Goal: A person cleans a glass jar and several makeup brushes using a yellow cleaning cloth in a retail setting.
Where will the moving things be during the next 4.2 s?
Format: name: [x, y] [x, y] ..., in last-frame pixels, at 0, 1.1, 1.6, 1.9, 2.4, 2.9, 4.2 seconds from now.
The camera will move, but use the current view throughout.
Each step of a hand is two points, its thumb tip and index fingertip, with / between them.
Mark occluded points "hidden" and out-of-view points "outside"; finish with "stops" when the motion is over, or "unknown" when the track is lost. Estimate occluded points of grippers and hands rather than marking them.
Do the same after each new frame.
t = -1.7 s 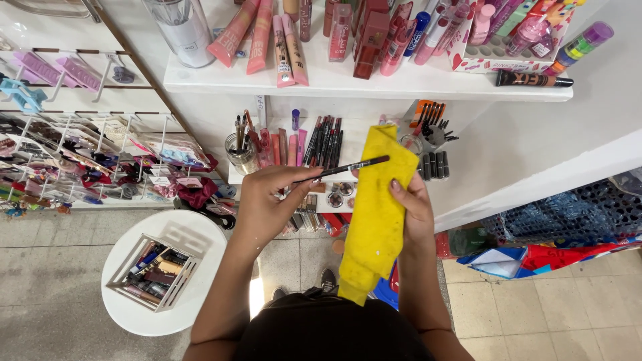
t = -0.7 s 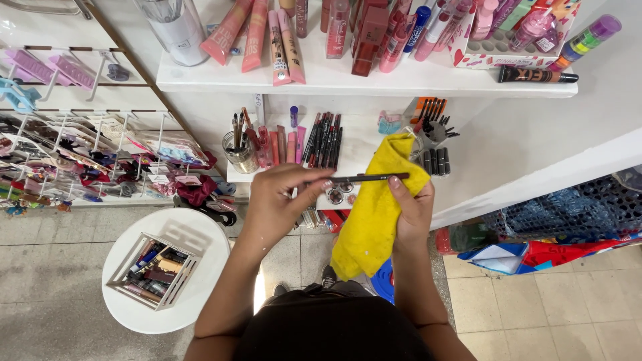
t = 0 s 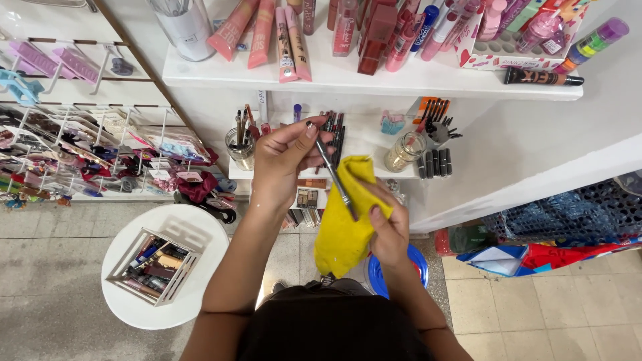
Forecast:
yellow cleaning cloth: [346, 219] [350, 246] [360, 218] [378, 186] [369, 162] [372, 158] [369, 142]
black makeup pencil with dark red end: [334, 173] [320, 178] [341, 177] [372, 167] [365, 147] [363, 148] [364, 177]
left hand: [314, 129]/[320, 118] [306, 133]/[312, 127] [333, 138]/[336, 134] [369, 131]/[368, 129] [369, 111]/[365, 109] [353, 104]/[348, 104] [320, 183]/[319, 179]
right hand: [374, 197]/[356, 178] [351, 221]/[341, 209] [369, 182]/[365, 167] [387, 144]/[387, 134] [371, 125]/[367, 111] [367, 132]/[363, 123] [419, 180]/[423, 171]

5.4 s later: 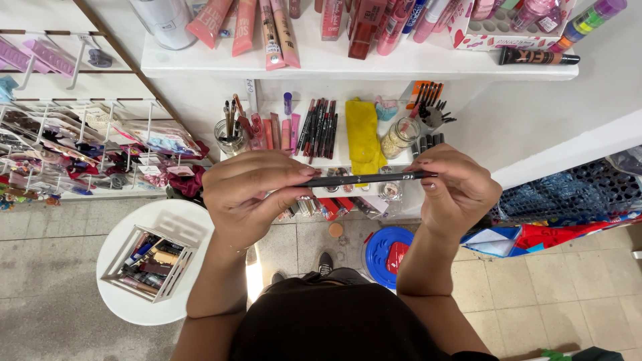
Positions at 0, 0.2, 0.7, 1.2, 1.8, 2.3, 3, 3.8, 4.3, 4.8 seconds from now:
black makeup pencil with dark red end: [363, 178] [361, 177] [360, 173] [359, 172] [334, 162] [359, 162] [413, 170] [441, 129] [443, 126] [435, 118]
left hand: [310, 190]/[308, 178] [310, 187]/[308, 174] [309, 176]/[307, 166] [308, 174]/[306, 166] [276, 165]/[278, 160] [304, 162]/[305, 159] [368, 164]/[363, 158] [413, 117]/[417, 104] [448, 120]/[455, 104] [414, 114]/[409, 100]
right hand: [425, 171]/[423, 164] [427, 170]/[420, 164] [435, 165]/[415, 177] [437, 169]/[414, 181] [403, 150]/[388, 170] [433, 149]/[410, 169] [496, 172]/[461, 184] [486, 148]/[481, 145] [426, 143]/[431, 136] [455, 133]/[462, 126]

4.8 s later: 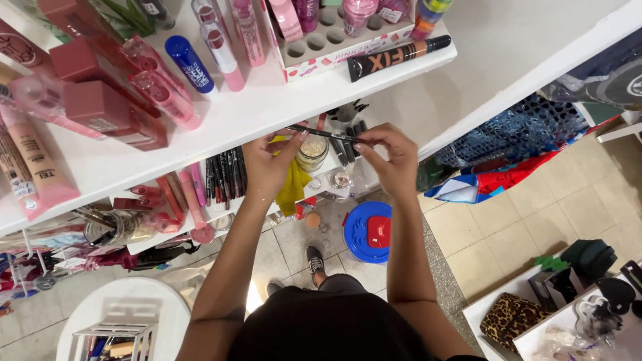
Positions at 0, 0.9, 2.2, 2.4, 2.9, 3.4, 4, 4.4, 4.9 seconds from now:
yellow cleaning cloth: [292, 183] [292, 183] [292, 183] [261, 175] [228, 234] [224, 252] [230, 237] [156, 288] [128, 335]
black makeup pencil with dark red end: [327, 134] [319, 140] [301, 149] [301, 149] hidden hidden hidden hidden hidden
black makeup pencil: hidden hidden hidden hidden hidden hidden [207, 176] [205, 224] [210, 270]
left hand: [303, 136]/[293, 121] [314, 147]/[317, 137] [277, 166]/[257, 155] [273, 165]/[247, 154] [275, 222]/[257, 195] [219, 183]/[215, 185] [216, 187]/[215, 192] [199, 231]/[203, 212] [200, 268]/[212, 246]
right hand: [354, 146]/[359, 136] [321, 139]/[319, 133] [313, 144]/[314, 131] [325, 160]/[322, 154] [256, 194]/[274, 173] [248, 204]/[261, 190] [254, 200]/[267, 190] [242, 223]/[240, 190] [245, 248]/[226, 228]

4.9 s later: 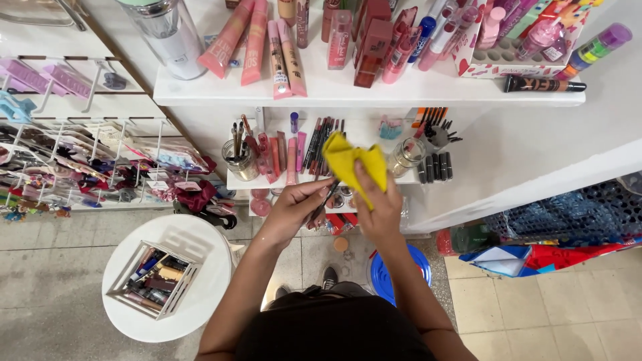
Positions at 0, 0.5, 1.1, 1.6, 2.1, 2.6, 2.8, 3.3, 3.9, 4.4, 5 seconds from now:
yellow cleaning cloth: [355, 165] [337, 189] [361, 215] [363, 214] [388, 197] [350, 181] [341, 182] [363, 192] [385, 173] [358, 202] [373, 206]
black makeup pencil: [326, 199] [337, 182] [345, 175] [349, 177] [354, 184] [317, 157] [304, 149] [305, 159] [342, 180] [353, 167] [344, 179]
left hand: [322, 192]/[333, 181] [323, 192]/[337, 189] [335, 193]/[337, 173] [330, 195]/[343, 180] [332, 201]/[346, 188] [329, 184]/[332, 171] [313, 173]/[313, 153] [306, 162]/[314, 157] [323, 188]/[329, 175] [327, 185]/[328, 172] [314, 194]/[322, 187]
right hand: [360, 191]/[358, 167] [345, 213]/[340, 192] [373, 190]/[348, 184] [369, 192]/[351, 182] [401, 184]/[389, 167] [347, 204]/[351, 176] [351, 202]/[344, 181] [374, 181]/[381, 158] [373, 174]/[394, 146] [366, 173]/[353, 163] [377, 188]/[362, 181]

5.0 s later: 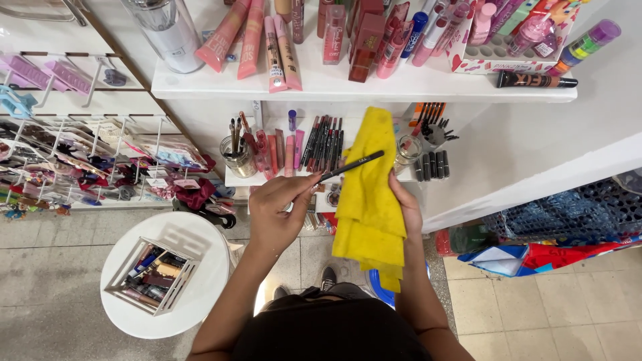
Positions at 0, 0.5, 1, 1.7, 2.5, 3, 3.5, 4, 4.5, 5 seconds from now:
yellow cleaning cloth: [371, 199] [395, 181] [346, 189] [348, 178] [391, 168] [356, 200] [366, 199] [390, 189] [374, 196] [405, 186]
black makeup pencil: [341, 169] [331, 160] [355, 165] [357, 158] [339, 176] [368, 179] [367, 176] [367, 178] [368, 178] [365, 184]
left hand: [312, 185]/[320, 177] [301, 182]/[308, 170] [316, 188]/[321, 181] [315, 186]/[317, 176] [321, 195]/[320, 183] [336, 200]/[343, 189] [331, 194]/[342, 184] [331, 195]/[341, 187] [335, 196]/[345, 187] [328, 195]/[333, 184]
right hand: [376, 183]/[360, 177] [398, 191]/[420, 169] [341, 229]/[337, 193] [352, 200]/[341, 176] [380, 184]/[391, 153] [373, 187]/[359, 166] [384, 176]/[369, 158] [412, 163]/[396, 143] [387, 169]/[375, 153] [413, 170]/[420, 150]

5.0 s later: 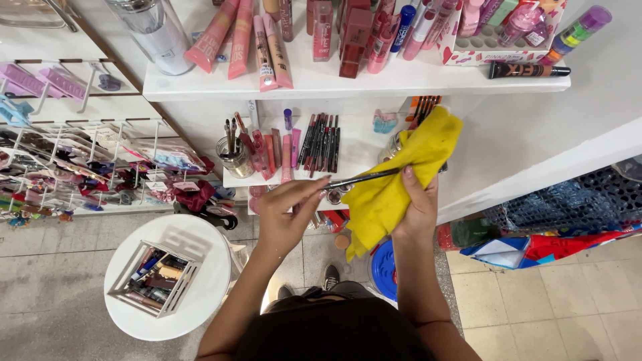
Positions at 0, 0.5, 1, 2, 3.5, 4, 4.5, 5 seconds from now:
yellow cleaning cloth: [399, 180] [370, 185] [336, 182] [375, 151] [356, 182] [341, 184] [369, 169] [364, 184]
black makeup pencil: [359, 179] [358, 165] [346, 148] [338, 175] [356, 156] [353, 154] [362, 165] [368, 168]
left hand: [323, 193]/[328, 181] [328, 188]/[332, 175] [314, 183]/[323, 181] [320, 190]/[329, 180] [325, 184]/[332, 173] [333, 187]/[339, 175] [332, 194]/[341, 183] [344, 202]/[350, 189]
right hand: [407, 164]/[413, 144] [397, 167]/[384, 148] [346, 194]/[331, 176] [380, 175]/[371, 146] [371, 171]/[365, 145] [354, 180]/[353, 152] [387, 165]/[387, 138] [366, 172]/[373, 152]

